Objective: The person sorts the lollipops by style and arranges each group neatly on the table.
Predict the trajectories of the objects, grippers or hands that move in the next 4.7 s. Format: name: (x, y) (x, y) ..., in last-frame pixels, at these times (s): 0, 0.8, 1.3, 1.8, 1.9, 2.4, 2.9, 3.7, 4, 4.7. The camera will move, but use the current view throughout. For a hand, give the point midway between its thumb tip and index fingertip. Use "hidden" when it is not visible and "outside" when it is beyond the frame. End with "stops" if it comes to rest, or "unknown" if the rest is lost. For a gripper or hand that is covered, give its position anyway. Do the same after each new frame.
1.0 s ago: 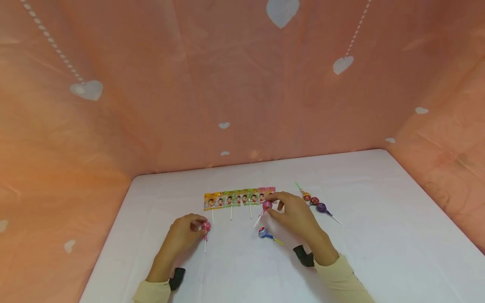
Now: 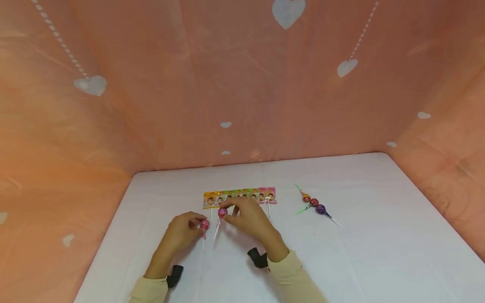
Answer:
pink lollipop with white stick: (222, 215) (215, 224) stops
right hand: (219, 213) (212, 222) (212, 223) (211, 222) (211, 222) (213, 222) (235, 216) (260, 229) stops

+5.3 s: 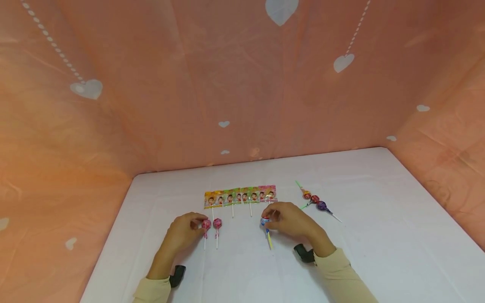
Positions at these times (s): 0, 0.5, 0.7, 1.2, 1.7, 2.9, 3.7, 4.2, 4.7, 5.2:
blue lollipop with yellow stick: (265, 225) (263, 223) (261, 222) (250, 220) (238, 219) (229, 225) stops
right hand: (261, 224) (259, 222) (256, 220) (246, 219) (235, 218) (225, 223) (226, 222) (260, 211) (303, 204) (316, 207)

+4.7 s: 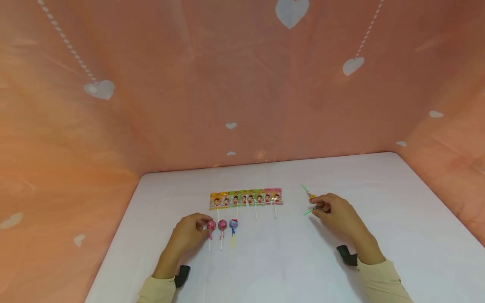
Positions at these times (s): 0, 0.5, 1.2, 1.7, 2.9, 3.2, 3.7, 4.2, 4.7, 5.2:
purple lollipop with white stick: (329, 211) (328, 211) (328, 214) (329, 214) (331, 208) (331, 208) (329, 209) (326, 209) (315, 205) (293, 206)
right hand: (309, 208) (322, 211) (324, 213) (324, 213) (326, 206) (326, 207) (324, 208) (321, 208) (310, 203) (289, 205)

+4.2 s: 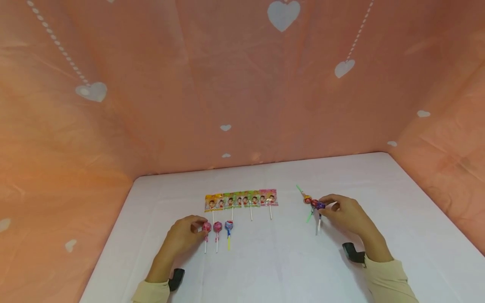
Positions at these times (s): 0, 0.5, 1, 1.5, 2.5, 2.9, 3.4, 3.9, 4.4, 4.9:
purple lollipop with white stick: (321, 209) (309, 205) (287, 206) (270, 208) (248, 218) (244, 222) (241, 224) stops
right hand: (316, 208) (304, 203) (283, 205) (266, 208) (243, 218) (239, 222) (236, 224) (235, 225) (235, 226) (239, 223)

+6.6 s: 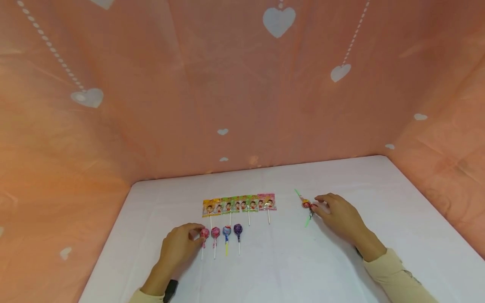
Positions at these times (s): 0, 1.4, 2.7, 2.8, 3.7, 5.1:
red lollipop with green stick: (313, 209) (315, 209) (299, 210) (296, 211) (267, 219) (249, 229)
right hand: (312, 204) (311, 208) (294, 209) (290, 210) (262, 217) (244, 229)

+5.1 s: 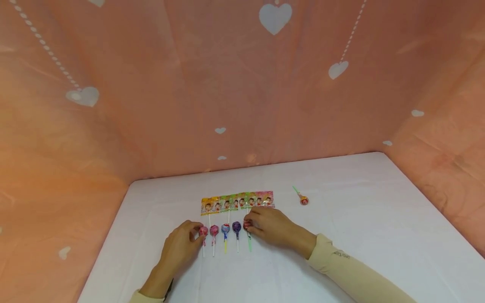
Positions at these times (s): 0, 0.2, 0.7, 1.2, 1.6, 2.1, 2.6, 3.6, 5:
right hand: (242, 227) (243, 226) (279, 207) (299, 201) (301, 201) (300, 201) (299, 200) stops

